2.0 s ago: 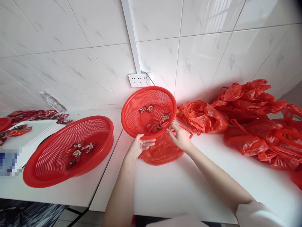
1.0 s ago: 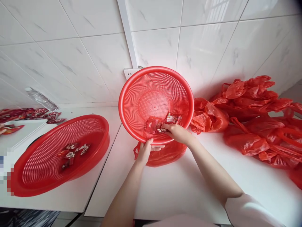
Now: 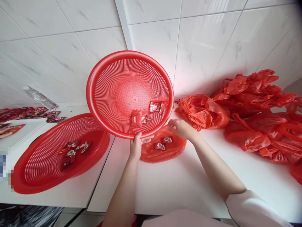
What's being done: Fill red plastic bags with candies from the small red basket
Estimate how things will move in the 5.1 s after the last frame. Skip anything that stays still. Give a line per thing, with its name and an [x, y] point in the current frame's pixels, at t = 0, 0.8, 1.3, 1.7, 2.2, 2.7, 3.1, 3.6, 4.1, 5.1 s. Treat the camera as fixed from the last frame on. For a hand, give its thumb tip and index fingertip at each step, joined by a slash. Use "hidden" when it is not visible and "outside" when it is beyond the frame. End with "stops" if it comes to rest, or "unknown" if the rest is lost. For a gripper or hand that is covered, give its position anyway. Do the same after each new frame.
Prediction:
red perforated plastic basket: [130, 95] [160, 98] [132, 96] [125, 95] [119, 96] [122, 94] [157, 96] [141, 100] [145, 97] [134, 96]
pink and red candy packet: [137, 117] [160, 122] [165, 129] [165, 133] [168, 129] [158, 140] hidden hidden hidden hidden
red and orange snack packet: hidden [137, 119] [137, 119] [137, 119] [137, 119] [137, 119] [137, 119] [137, 119] [151, 127] [161, 126]
small dark red candy: [147, 119] [147, 119] [147, 119] [147, 119] [147, 119] [147, 119] [162, 123] [165, 132] hidden hidden
left hand: [142, 132]/[138, 125] [160, 139]/[159, 133] [145, 133]/[147, 132] [142, 132]/[143, 131] [139, 132]/[141, 132] [140, 132]/[141, 131] [156, 137]/[156, 133] [147, 134]/[148, 129] [150, 135]/[148, 128] [144, 133]/[140, 127]
right hand: [169, 127]/[168, 128] [161, 121]/[159, 118] [164, 119]/[163, 126] [162, 122]/[168, 132] [165, 120]/[175, 127] [167, 121]/[169, 128] [157, 133]/[157, 121] [165, 134]/[161, 133] [162, 129]/[157, 127] [164, 123]/[166, 126]

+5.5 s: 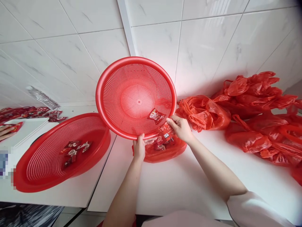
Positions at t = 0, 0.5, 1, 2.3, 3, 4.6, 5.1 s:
red perforated plastic basket: [136, 98] [125, 98] [142, 97] [133, 105] [142, 93] [36, 211] [49, 174]
red perforated basket with a label: [61, 152] [61, 152] [61, 152] [61, 152] [61, 152] hidden [129, 113]
red and orange snack packet: [166, 131] [163, 135] hidden [161, 143] stops
red and gold snack packet: [157, 116] [157, 116] [161, 116] [163, 129] hidden [155, 137] [155, 137]
left hand: [145, 133]/[142, 128] [139, 132]/[137, 129] [147, 135]/[145, 129] [137, 133]/[135, 131] [134, 134]/[139, 135] unknown
right hand: [167, 119]/[173, 127] [165, 119]/[164, 127] [162, 126]/[161, 118] [166, 128]/[166, 125] [170, 124]/[185, 98] [126, 189]/[124, 173] [92, 173]/[92, 158]

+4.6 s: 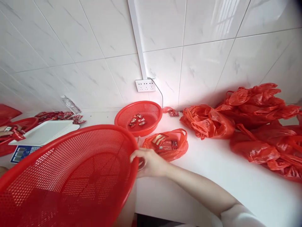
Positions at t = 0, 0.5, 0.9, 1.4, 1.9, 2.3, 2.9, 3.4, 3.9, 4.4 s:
red perforated plastic basket: [71, 180] [73, 162] [77, 155] stops
red plastic bag: [166, 145] [166, 145] [166, 145] [165, 146] [176, 154] [171, 153] [165, 142] [163, 139] [164, 138] [164, 144]
right hand: [131, 179]/[130, 165] [104, 166]/[105, 154] [130, 147]/[129, 138] [192, 124]/[190, 119] [189, 114]/[190, 108] [175, 129]/[168, 124] [187, 118]/[189, 116] [172, 138]/[172, 137] [166, 128]/[163, 122] [178, 119]/[180, 123]

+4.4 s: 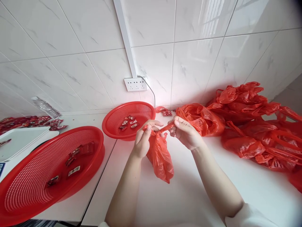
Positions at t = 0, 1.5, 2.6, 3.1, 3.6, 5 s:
red plastic bag: [160, 156] [173, 144] [301, 135] [281, 138] stops
red plastic bag: hidden hidden hidden [195, 118] [192, 114] [170, 147]
left hand: [149, 125]/[160, 125] [144, 134]/[142, 137] [147, 134]/[144, 138] [147, 137]/[145, 140] [164, 131]/[160, 121] [164, 136]/[167, 130]
right hand: [174, 122]/[176, 127] [163, 141]/[171, 135] [271, 129]/[282, 122] [195, 122]/[193, 117] [205, 117]/[201, 117] [172, 138]/[170, 141]

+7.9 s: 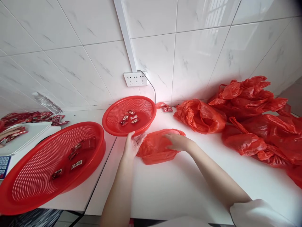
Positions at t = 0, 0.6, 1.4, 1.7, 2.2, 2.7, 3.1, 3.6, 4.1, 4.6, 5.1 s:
red perforated basket with a label: [129, 116] [135, 108] [154, 103] [149, 104] [153, 104] [146, 103] [156, 100] [150, 98] [150, 99] [147, 100] [172, 105]
red plastic bag: [159, 146] [155, 152] stops
small red and white candy: hidden hidden [156, 133] [156, 136] [156, 140] [158, 145] [159, 150] stops
small red and white candy: hidden hidden hidden [147, 132] [147, 132] [147, 132] [147, 132] [147, 132] [159, 139] [160, 145] [160, 145]
small dark red wrapped candies: hidden hidden hidden hidden hidden hidden hidden [151, 126] [151, 126] [151, 126] [160, 130]
left hand: [135, 131]/[139, 131] [139, 136]/[140, 134] [149, 139]/[150, 136] [146, 138]/[148, 136] [147, 138]/[148, 138] [145, 137]/[145, 134] [145, 139]/[144, 134] [145, 138]/[145, 136] [148, 138]/[149, 136] [146, 138]/[146, 134] [154, 141]/[156, 142]
right hand: [168, 148]/[163, 137] [165, 141]/[159, 133] [159, 145]/[156, 130] [161, 143]/[155, 135] [159, 142]/[158, 140] [161, 141]/[159, 140] [162, 144]/[157, 134] [162, 138]/[158, 138] [162, 141]/[153, 137] [162, 137]/[158, 136] [165, 135]/[161, 129]

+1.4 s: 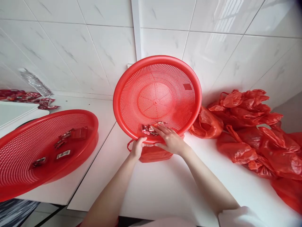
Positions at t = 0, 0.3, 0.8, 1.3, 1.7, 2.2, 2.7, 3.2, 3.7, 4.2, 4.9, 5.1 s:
red perforated basket with a label: [157, 100] [152, 100] [156, 101] [149, 99] [159, 97] [154, 94] [154, 95] [150, 95] [176, 105] [169, 101] [165, 98] [153, 95]
small red and white candy: [155, 131] [155, 134] [155, 139] [156, 144] [157, 149] stops
small red and white candy: hidden [148, 129] [148, 129] [148, 129] [148, 129] [148, 129] [158, 138] [158, 145] stops
small dark red wrapped candies: hidden hidden hidden hidden hidden [153, 124] [153, 124] [153, 124] [160, 129] [163, 130] [161, 138] [161, 138]
left hand: [146, 137]/[147, 134] [144, 135]/[145, 133] [144, 136]/[145, 135] [143, 134]/[143, 131] [142, 136]/[141, 130] [142, 136]/[142, 133] [145, 136]/[146, 133] [143, 135]/[143, 131] [151, 139]/[153, 140] [148, 137]/[150, 138] [147, 136]/[147, 133] [144, 134]/[145, 131]
right hand: [156, 144]/[154, 129] [158, 142]/[153, 133] [156, 141]/[155, 139] [159, 140]/[157, 139] [159, 143]/[155, 132] [160, 137]/[155, 137] [160, 140]/[151, 135] [160, 136]/[156, 134] [163, 135]/[159, 128] [163, 133]/[161, 131] [160, 139]/[156, 135] [159, 139]/[155, 137]

